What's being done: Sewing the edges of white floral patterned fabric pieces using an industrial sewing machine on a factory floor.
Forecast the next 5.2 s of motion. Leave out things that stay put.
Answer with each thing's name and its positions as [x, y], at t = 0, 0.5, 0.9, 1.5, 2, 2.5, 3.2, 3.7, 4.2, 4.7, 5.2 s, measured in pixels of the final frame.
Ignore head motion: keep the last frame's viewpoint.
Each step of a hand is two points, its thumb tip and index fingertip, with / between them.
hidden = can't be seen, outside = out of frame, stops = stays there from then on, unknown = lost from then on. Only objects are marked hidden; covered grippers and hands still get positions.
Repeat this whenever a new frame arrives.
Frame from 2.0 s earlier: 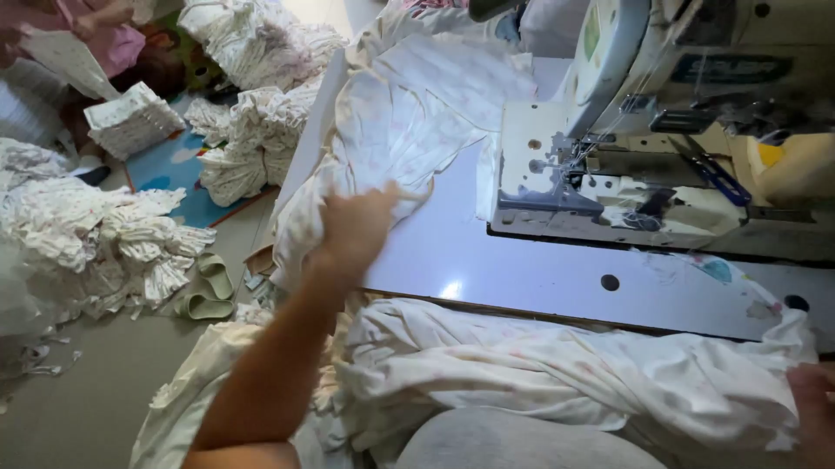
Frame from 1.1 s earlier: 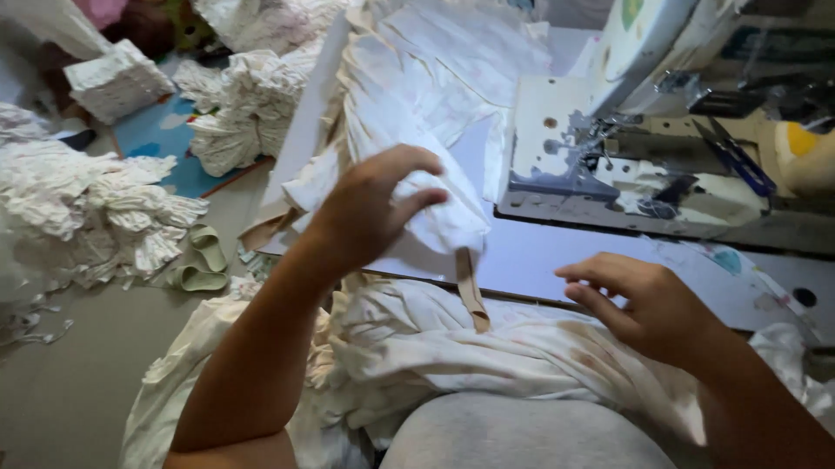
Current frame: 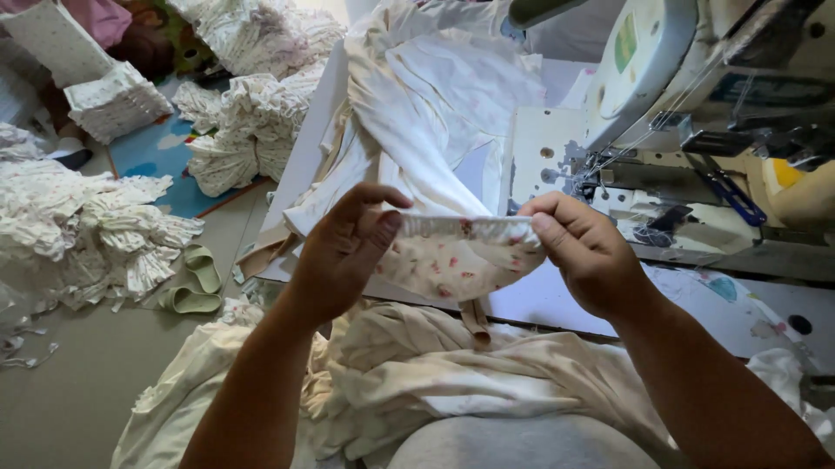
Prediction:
white floral garment: [437, 195] [480, 186] [515, 195] [511, 204] [511, 202] [520, 188] [477, 188] [477, 238] [483, 213] [477, 188] [478, 165]
left hand: [392, 221]/[406, 205] [520, 113]/[516, 124] [577, 137]/[567, 140] [564, 134]/[560, 133] [564, 127]/[560, 126] [565, 99]/[565, 98] [419, 249]/[410, 244] [357, 296]/[322, 308] [543, 212]/[535, 196] [536, 186]/[533, 156] [532, 133]/[525, 123]
right hand: [540, 211]/[511, 213] [563, 235]/[526, 237] [601, 286]/[569, 283] [583, 276]/[556, 294] [577, 276]/[577, 305] [589, 241]/[559, 250] [567, 221]/[564, 205] [570, 337]/[569, 325] [578, 365]/[583, 354] [573, 318]/[576, 306] [576, 247]/[576, 244]

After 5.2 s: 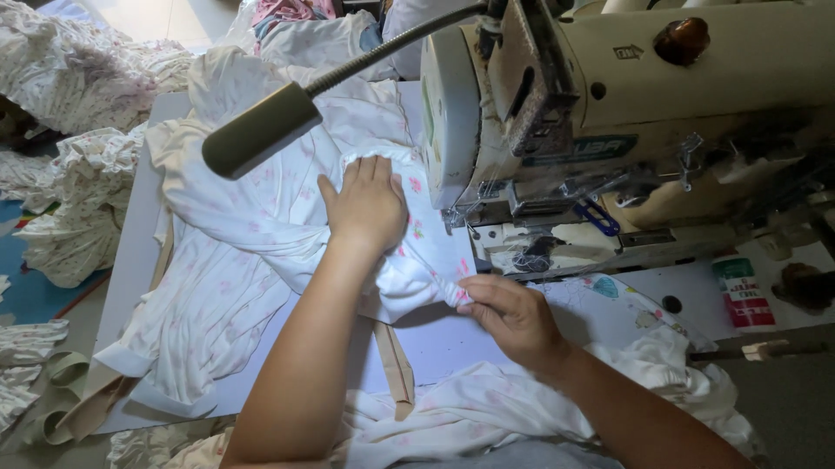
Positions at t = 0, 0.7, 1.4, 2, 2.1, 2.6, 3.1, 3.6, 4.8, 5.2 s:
white floral garment: [339, 228] [258, 362] [341, 297] [332, 250] [331, 243] [344, 240] [266, 411] [333, 293] [327, 237] [277, 328]
left hand: [393, 175]/[386, 162] outside [422, 274]/[404, 243] [399, 204]/[389, 176] [395, 193]/[387, 166] [349, 258]/[330, 230] outside [428, 258]/[417, 246] [392, 178]/[386, 165] outside
right hand: [458, 303]/[458, 299] [383, 342]/[369, 336] [492, 429]/[490, 419] [464, 345]/[462, 332] [461, 331]/[456, 317] [465, 274]/[461, 274] [409, 398]/[402, 390] [479, 401]/[470, 396] [457, 287]/[451, 280] [405, 339]/[389, 313]

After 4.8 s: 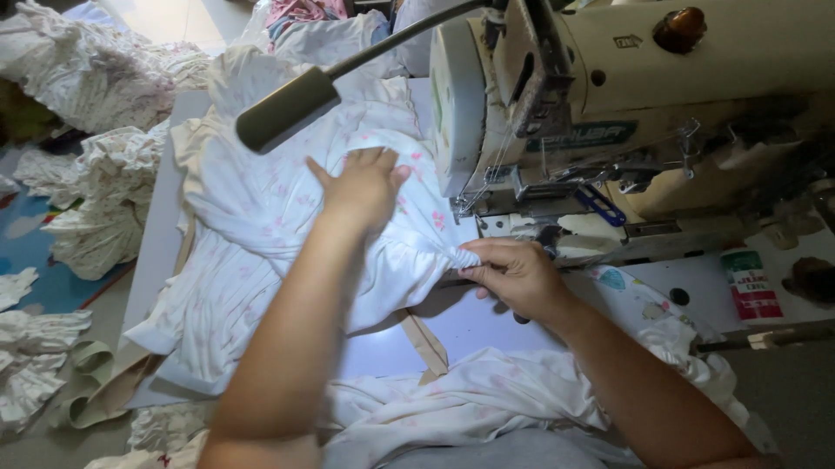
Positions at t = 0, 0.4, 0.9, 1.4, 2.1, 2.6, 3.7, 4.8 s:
white floral garment: [339, 221] [293, 299] [308, 320] [276, 340] [347, 264] [335, 248] [342, 249] [294, 286]
left hand: [401, 166]/[395, 155] outside [198, 444]/outside outside [425, 248]/[420, 216] [420, 212]/[414, 188] [425, 206]/[433, 171] outside
right hand: [462, 269]/[457, 263] [412, 315]/[397, 291] [422, 329]/[414, 286] [381, 347]/[381, 340] [500, 404]/[490, 389] [486, 360]/[479, 342] [486, 354]/[481, 341] [428, 284]/[420, 259]

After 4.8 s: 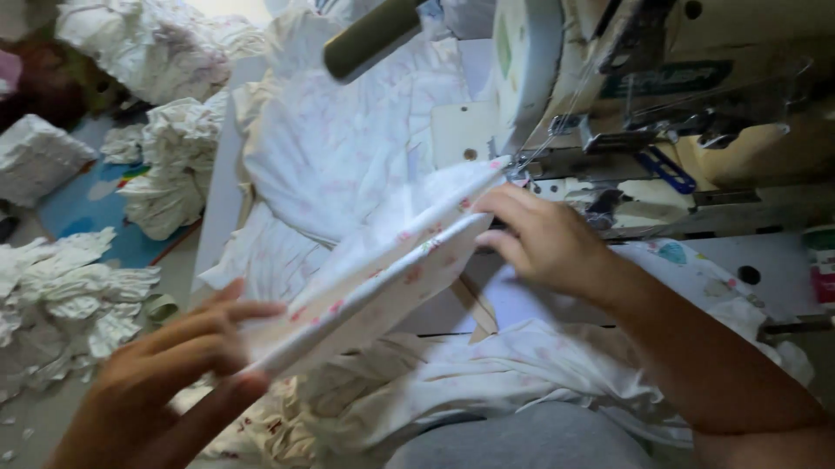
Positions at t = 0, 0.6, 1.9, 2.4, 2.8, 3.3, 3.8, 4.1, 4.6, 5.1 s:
white floral garment: [359, 228] [383, 223] [390, 174] [366, 222] [393, 236] [393, 215] [383, 195] [381, 179] [388, 184] [381, 182]
left hand: [263, 378]/[236, 388] [483, 213]/[471, 234] [463, 118]/[453, 114] [296, 327]/[231, 353] [400, 210]/[388, 232] [487, 217]/[474, 179] [474, 154]/[469, 136] [464, 128]/[460, 115] [372, 176]/[369, 218] [489, 221]/[488, 217]
right hand: [483, 238]/[476, 213] [512, 364]/[515, 362] [513, 253]/[515, 249] [475, 253]/[471, 229] [488, 359]/[482, 344] [550, 371]/[537, 361] [522, 307]/[517, 298] [518, 272]/[512, 261] [510, 223]/[508, 235] [522, 215]/[507, 207]

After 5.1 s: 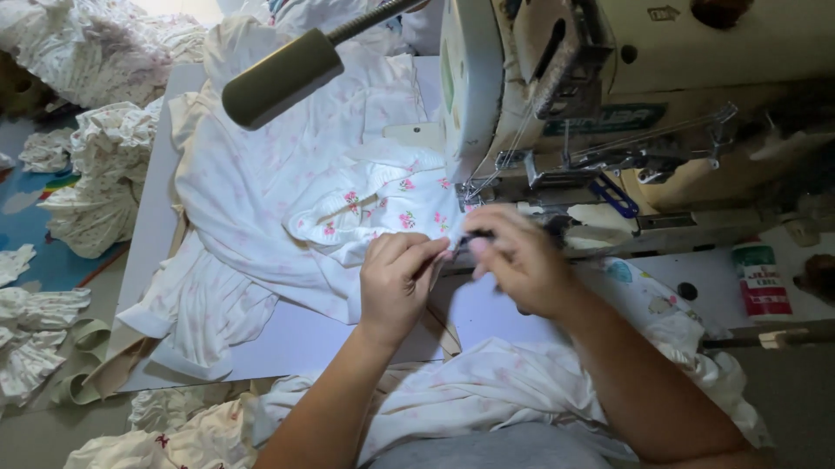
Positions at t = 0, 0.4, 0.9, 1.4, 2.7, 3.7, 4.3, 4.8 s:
white floral garment: [333, 208] [330, 211] [330, 213] [330, 203] [360, 230] [346, 219] [340, 216] [346, 224]
blue thread snips: [613, 197] [613, 192] [466, 283] [481, 278] [523, 289] [621, 199] stops
left hand: [446, 249]/[445, 245] [411, 259]/[417, 269] [413, 269]/[415, 280] [398, 275]/[404, 304] [479, 347]/[476, 347] [493, 346]/[472, 359] [445, 211]/[430, 204] [432, 216]/[425, 182]
right hand: [480, 243]/[465, 234] [606, 195]/[596, 186] [456, 292]/[473, 269] [477, 286]/[489, 271] [507, 296]/[517, 280] [505, 314]/[494, 297] [493, 347]/[492, 343] [494, 363]/[487, 356]

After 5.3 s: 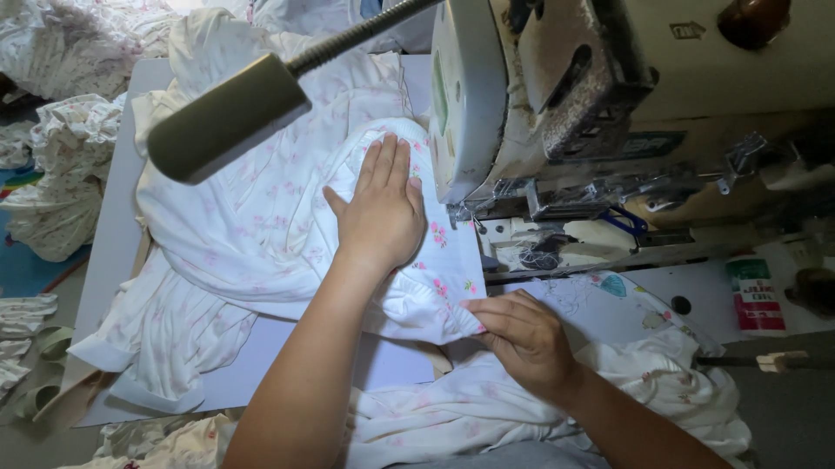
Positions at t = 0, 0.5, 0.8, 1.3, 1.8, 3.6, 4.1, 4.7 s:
white floral garment: [320, 221] [318, 224] [314, 214] [307, 210] [306, 211] [303, 206] [300, 204] [290, 196]
left hand: [411, 179]/[403, 145] [410, 163]/[412, 157] [433, 186]/[445, 173] [420, 154]/[431, 147] [420, 140]/[430, 139] [431, 200]/[423, 188] [428, 198]/[419, 190] [421, 184]/[403, 176]
right hand: [470, 330]/[467, 321] [469, 298]/[461, 295] [474, 303]/[462, 296] [468, 280]/[458, 274] [462, 273]/[452, 271] unknown

